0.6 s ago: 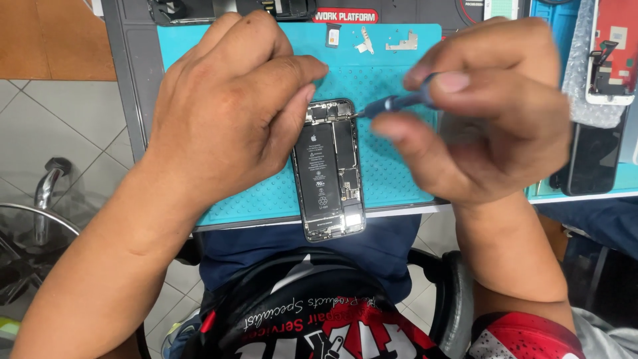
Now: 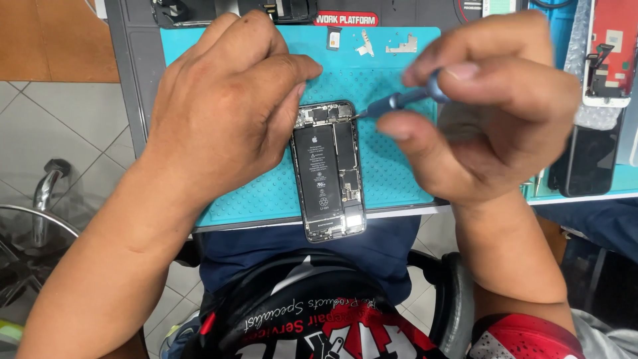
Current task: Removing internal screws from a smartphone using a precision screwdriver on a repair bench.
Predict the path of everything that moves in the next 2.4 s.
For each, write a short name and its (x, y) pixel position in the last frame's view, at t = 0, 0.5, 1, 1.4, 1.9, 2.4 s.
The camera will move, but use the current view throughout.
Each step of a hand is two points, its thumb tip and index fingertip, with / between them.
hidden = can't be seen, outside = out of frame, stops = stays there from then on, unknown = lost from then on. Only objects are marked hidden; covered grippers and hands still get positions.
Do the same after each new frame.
blue precision screwdriver: (400, 101) (400, 100) (403, 105) (404, 99) (403, 97) (429, 98)
left hand: (291, 72)/(312, 65) (287, 75)/(312, 67) (287, 79)/(312, 70) (288, 79)/(311, 73) (289, 81)/(312, 73) (319, 115)/(324, 96)
right hand: (406, 117)/(464, 82) (421, 108)/(464, 83) (428, 102)/(471, 81) (426, 107)/(475, 81) (416, 98)/(480, 69) (462, 95)/(529, 70)

